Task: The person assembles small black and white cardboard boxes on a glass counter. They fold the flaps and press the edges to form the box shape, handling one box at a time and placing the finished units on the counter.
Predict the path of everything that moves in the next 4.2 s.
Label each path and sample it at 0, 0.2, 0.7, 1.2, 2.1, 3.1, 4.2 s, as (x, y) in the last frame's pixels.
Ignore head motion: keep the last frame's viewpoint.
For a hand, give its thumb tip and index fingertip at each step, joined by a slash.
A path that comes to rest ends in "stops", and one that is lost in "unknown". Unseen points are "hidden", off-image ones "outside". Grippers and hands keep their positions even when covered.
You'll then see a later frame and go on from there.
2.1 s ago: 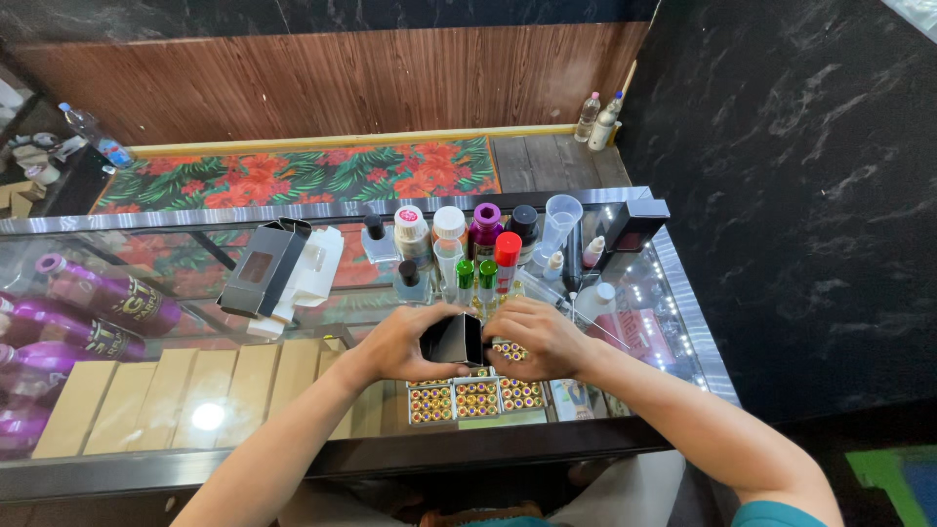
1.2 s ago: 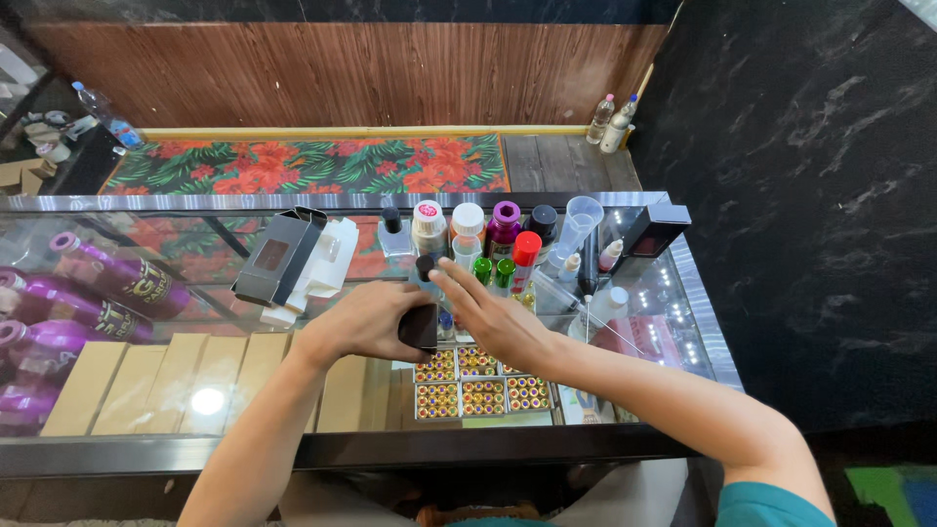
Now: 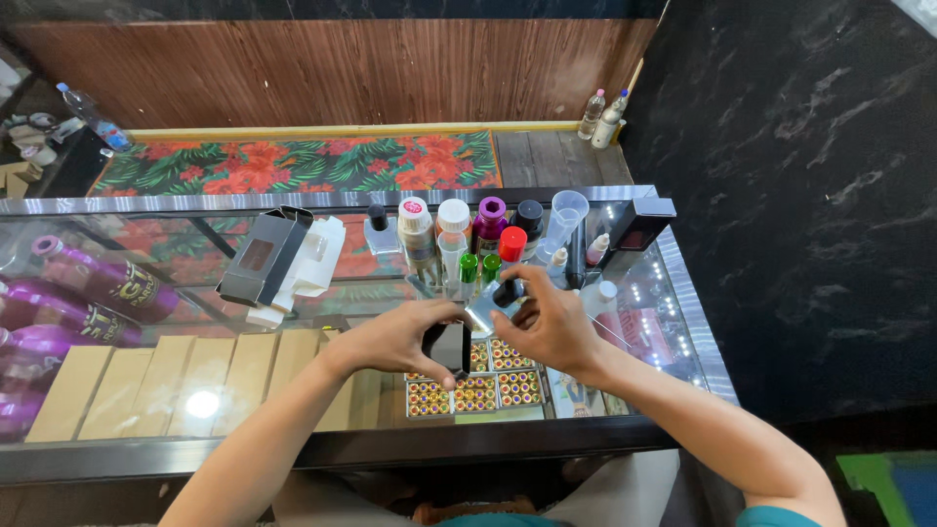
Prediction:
black cardboard box: (447, 346) (458, 335) (466, 320) (477, 315) (477, 311) (480, 313) (481, 319)
left hand: (460, 396)/(476, 322) (476, 366)/(483, 305) (487, 342)/(461, 277) (492, 333)/(494, 305) (485, 341)/(480, 329) (477, 316)/(483, 288) (468, 321)/(471, 321)
right hand: (496, 317)/(505, 279) (512, 301)/(526, 267) (513, 303)/(525, 262) (498, 310)/(489, 280) (488, 330)/(474, 303) (496, 315)/(507, 265) (490, 322)/(489, 315)

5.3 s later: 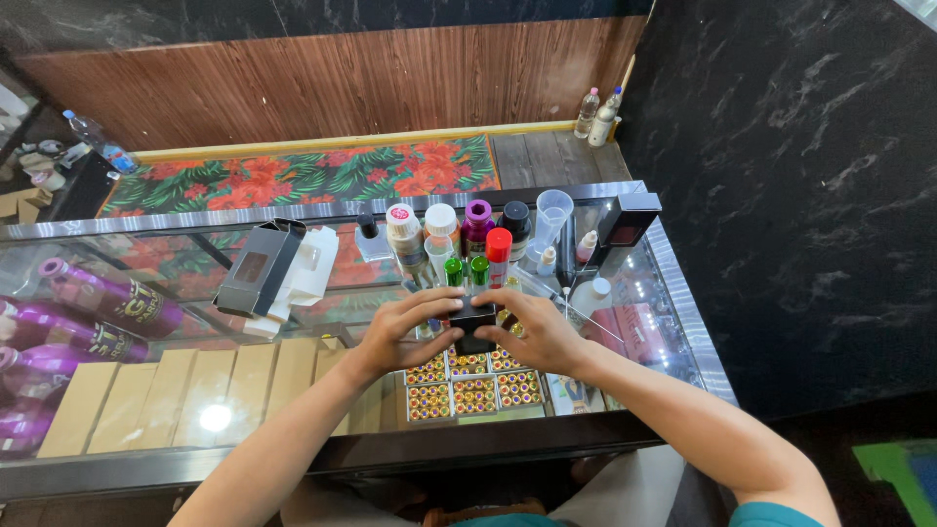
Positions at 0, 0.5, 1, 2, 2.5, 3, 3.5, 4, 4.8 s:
black cardboard box: (473, 324) (537, 307) (641, 243) (635, 237) stops
black cardboard box: (259, 268) (259, 268) (259, 268) (259, 268) (259, 268) (259, 268) (308, 279) (404, 309) (476, 327)
white cardboard box with window: (278, 300) (278, 300) (278, 300) (278, 300) (278, 300) (286, 299) (295, 299) (305, 298) (339, 313)
left hand: (461, 330)/(461, 309) (524, 318)/(529, 299) (611, 267)/(632, 234) (598, 265)/(602, 253) (394, 292)/(390, 289) (322, 281)/(297, 247) (322, 291)/(315, 264) (392, 312)/(373, 276) (469, 330)/(469, 305)
right hand: (481, 328)/(477, 296) (544, 316)/(536, 281) (649, 253)/(655, 223) (601, 265)/(605, 251) (414, 311)/(409, 294) (341, 327)/(325, 279) (342, 312)/(308, 267) (423, 340)/(424, 314) (487, 337)/(509, 313)

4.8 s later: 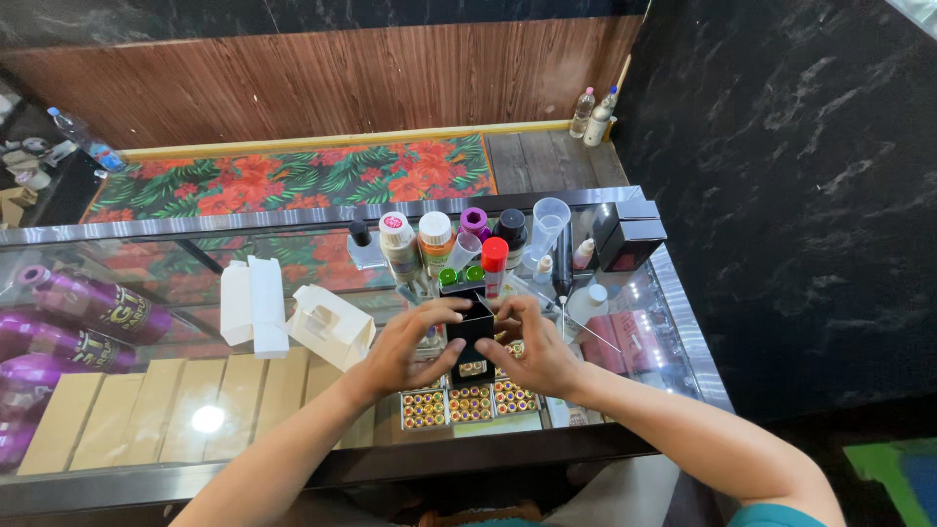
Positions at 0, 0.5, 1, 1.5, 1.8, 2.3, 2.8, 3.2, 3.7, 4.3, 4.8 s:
left hand: (465, 341)/(464, 316) (461, 332)/(459, 305) (459, 323)/(456, 292) (460, 325)/(460, 303) (458, 326)/(467, 303) (458, 325)/(461, 304) (466, 331)/(462, 307) (466, 333)/(459, 315) (470, 335)/(465, 326) (465, 329)/(464, 322) (465, 330)/(464, 321)
right hand: (483, 345)/(505, 321) (484, 340)/(487, 298) (485, 339)/(488, 304) (486, 339)/(489, 304) (484, 340)/(481, 304) (502, 322)/(490, 306) (500, 315)/(497, 302) (501, 313)/(501, 301) (499, 315)/(501, 305) stops

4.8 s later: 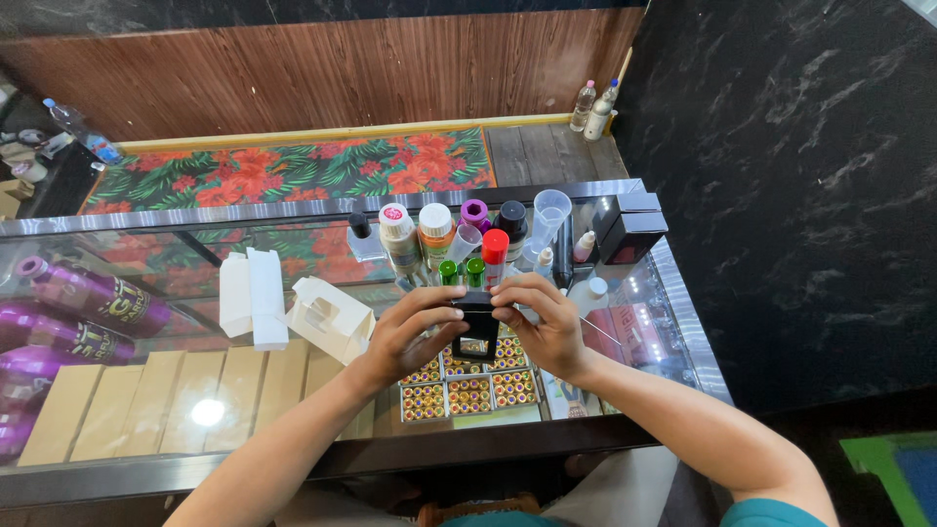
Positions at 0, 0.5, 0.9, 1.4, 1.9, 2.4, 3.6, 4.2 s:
black cardboard box: (474, 326) (475, 327) (474, 323) (483, 317) (478, 327) (466, 317) (459, 330) (448, 324)
left hand: (465, 322)/(464, 313) (466, 321)/(465, 313) (464, 320)/(462, 309) (463, 329)/(440, 280) (453, 340)/(450, 320) (468, 351)/(464, 281) (475, 358)/(466, 293) (465, 349)/(456, 293)
right hand: (495, 306)/(494, 301) (495, 306)/(494, 300) (485, 318)/(489, 307) (490, 325)/(479, 290) (510, 322)/(496, 300) (533, 330)/(509, 330) (483, 360)/(492, 291) (500, 314)/(497, 313)

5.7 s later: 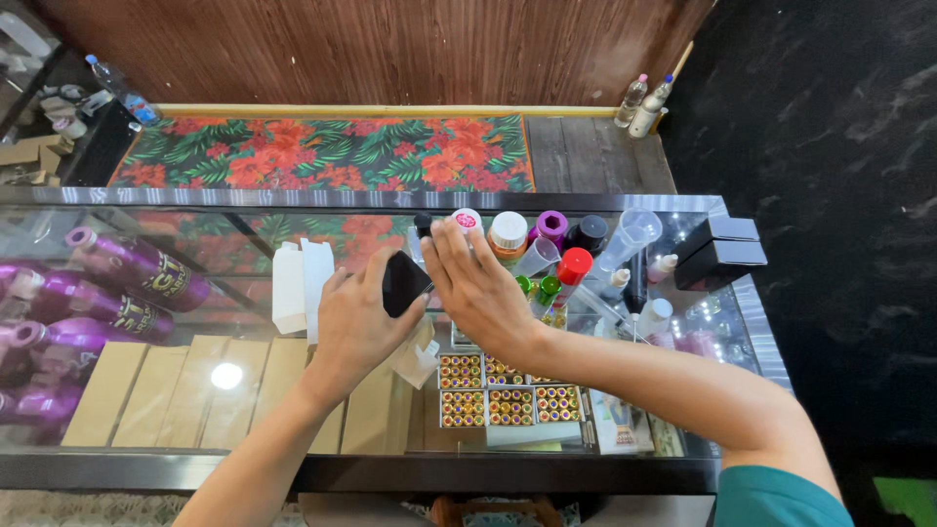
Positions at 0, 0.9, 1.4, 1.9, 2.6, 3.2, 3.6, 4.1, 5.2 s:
black cardboard box: (403, 284) (393, 293) (447, 324) (509, 343) (523, 360) (535, 336) stops
glass perfume bottle with black cap: (422, 234) (463, 282) (491, 314) (558, 324) (566, 315) (552, 329) (542, 333) (532, 333) hidden
left hand: (424, 300)/(393, 252) (415, 316)/(389, 266) (467, 363)/(452, 293) (529, 388)/(517, 321) (549, 376)/(534, 343) (546, 370)/(544, 343) (543, 372)/(536, 350) (553, 371)/(547, 351) (532, 343)/(518, 306)
right hand: (440, 273)/(423, 240) (424, 266)/(409, 250) (491, 324)/(490, 286) (572, 323)/(575, 289) (585, 320)/(590, 273) (561, 347)/(561, 309) (552, 353)/(546, 326) (591, 352)/(558, 321) (561, 333)/(558, 299)

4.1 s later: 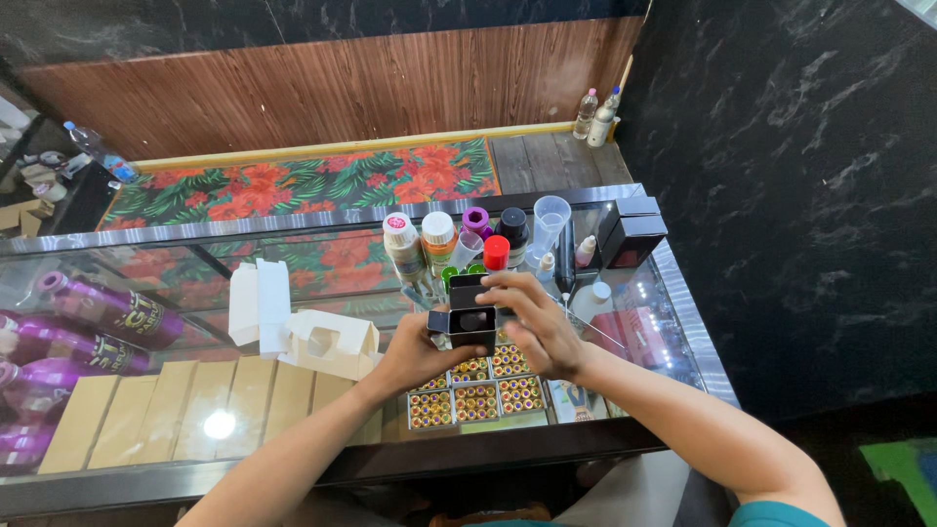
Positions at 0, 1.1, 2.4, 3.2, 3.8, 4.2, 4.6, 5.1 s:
black cardboard box: (470, 322) (471, 325) (472, 331) (470, 330) (481, 338) (463, 345) (461, 332) (485, 326)
left hand: (485, 349)/(478, 331) (462, 325)/(447, 293) (463, 333)/(460, 327) (465, 338)/(460, 334) (460, 337)/(465, 321) (466, 358)/(460, 317) (457, 346)/(458, 318) (494, 366)/(480, 294)
right hand: (508, 323)/(479, 300) (493, 316)/(487, 285) (486, 326)/(482, 320) (487, 334)/(483, 329) (481, 359)/(469, 310) (475, 365)/(465, 311) (479, 352)/(469, 308) (498, 350)/(489, 283)

